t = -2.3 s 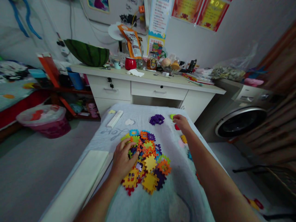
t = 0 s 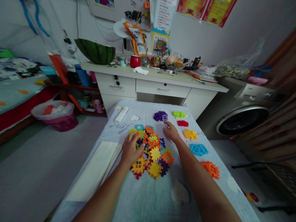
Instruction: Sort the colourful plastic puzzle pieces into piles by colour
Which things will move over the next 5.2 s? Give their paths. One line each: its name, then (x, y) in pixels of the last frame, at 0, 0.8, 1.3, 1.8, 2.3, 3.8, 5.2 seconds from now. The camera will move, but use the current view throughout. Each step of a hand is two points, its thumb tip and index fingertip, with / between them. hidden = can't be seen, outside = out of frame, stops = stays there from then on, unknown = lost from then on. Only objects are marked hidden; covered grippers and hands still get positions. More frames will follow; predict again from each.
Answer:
purple window puzzle piece: (166, 126) (164, 118) stops
orange puzzle piece: (154, 140) (162, 132) (162, 135) (165, 132) (165, 132) (207, 169) hidden
orange puzzle piece: (167, 158) (167, 158) (167, 158) (167, 158) (167, 158) (167, 158) (175, 151)
right hand: (164, 129)/(162, 124) (165, 132)/(165, 130) (162, 138)/(162, 132) (165, 137)/(165, 129) (165, 136)/(164, 130) (210, 172)/(200, 158) (177, 151)/(178, 144)

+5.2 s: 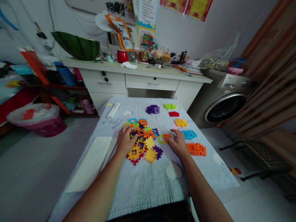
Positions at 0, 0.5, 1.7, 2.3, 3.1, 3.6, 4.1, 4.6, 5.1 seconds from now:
orange puzzle piece: (167, 138) (168, 136) (203, 146) hidden hidden hidden hidden hidden hidden
lime green frame puzzle piece: (162, 139) (162, 139) (162, 139) (162, 139) (169, 136) (167, 133) (171, 106) (169, 105) (168, 105)
right hand: (169, 138)/(170, 131) (167, 140)/(169, 133) (203, 149)/(202, 143) (172, 145)/(168, 136) (169, 137)/(168, 129) (168, 136)/(165, 127) (172, 110)/(172, 106) (171, 106)/(171, 104) (167, 107)/(166, 104)

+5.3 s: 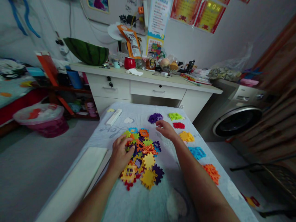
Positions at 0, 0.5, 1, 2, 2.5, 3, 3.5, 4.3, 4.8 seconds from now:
orange puzzle piece: (144, 133) (146, 132) (154, 132) (164, 128) (183, 134) (214, 169) (212, 173) hidden hidden
orange puzzle piece: (149, 149) (149, 149) (149, 149) (149, 149) (149, 149) (149, 149) (149, 149) (151, 149) (164, 148)
right hand: (157, 129)/(155, 125) (150, 134)/(147, 134) (155, 132)/(156, 127) (165, 131)/(164, 128) (188, 140)/(180, 130) (225, 178)/(212, 163) (215, 182)/(204, 162) (157, 157)/(154, 148) (165, 154)/(163, 147)

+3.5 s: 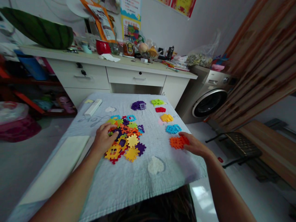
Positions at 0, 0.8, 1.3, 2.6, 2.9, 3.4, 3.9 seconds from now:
orange puzzle piece: (134, 132) (134, 131) (146, 129) (173, 140) hidden hidden hidden
right hand: (185, 146)/(178, 134) (139, 136)/(135, 129) (146, 133)/(144, 127) (170, 142)/(169, 137) (148, 134)/(142, 129) (143, 134)/(140, 123) (142, 135)/(139, 128)

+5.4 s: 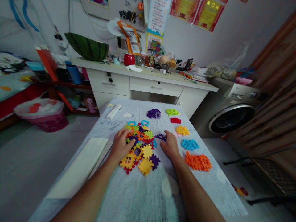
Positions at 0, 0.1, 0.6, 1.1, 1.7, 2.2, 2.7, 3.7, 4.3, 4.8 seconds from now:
purple openwork puzzle piece: (161, 137) (161, 137) (157, 115) (154, 112) hidden hidden hidden hidden hidden hidden
light blue ring puzzle piece: (145, 123) (145, 123) (145, 123) (145, 123) (148, 122) (169, 128) (185, 141) hidden hidden hidden
right hand: (163, 141)/(164, 132) (165, 141)/(163, 134) (160, 117)/(159, 117) (158, 112)/(156, 112) (149, 125)/(148, 120) (172, 125)/(170, 124) (188, 139)/(184, 137) (192, 157)/(186, 157) (154, 140)/(152, 135) (154, 138)/(153, 136)

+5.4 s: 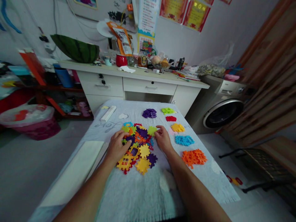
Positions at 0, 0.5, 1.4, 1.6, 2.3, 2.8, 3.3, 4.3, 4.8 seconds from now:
lime green solid puzzle piece: (152, 131) (169, 111) (167, 109) hidden hidden hidden hidden hidden hidden
light blue frame puzzle piece: (128, 125) (128, 125) (128, 125) (128, 125) (128, 125) (131, 120) (173, 129) hidden hidden
right hand: (155, 133)/(156, 128) (170, 113)/(174, 111) (169, 109)/(172, 108) (168, 110)/(170, 108) (133, 124)/(130, 121) (134, 120)/(133, 118) (175, 127)/(176, 125) (155, 142)/(152, 138) (148, 142)/(146, 138)

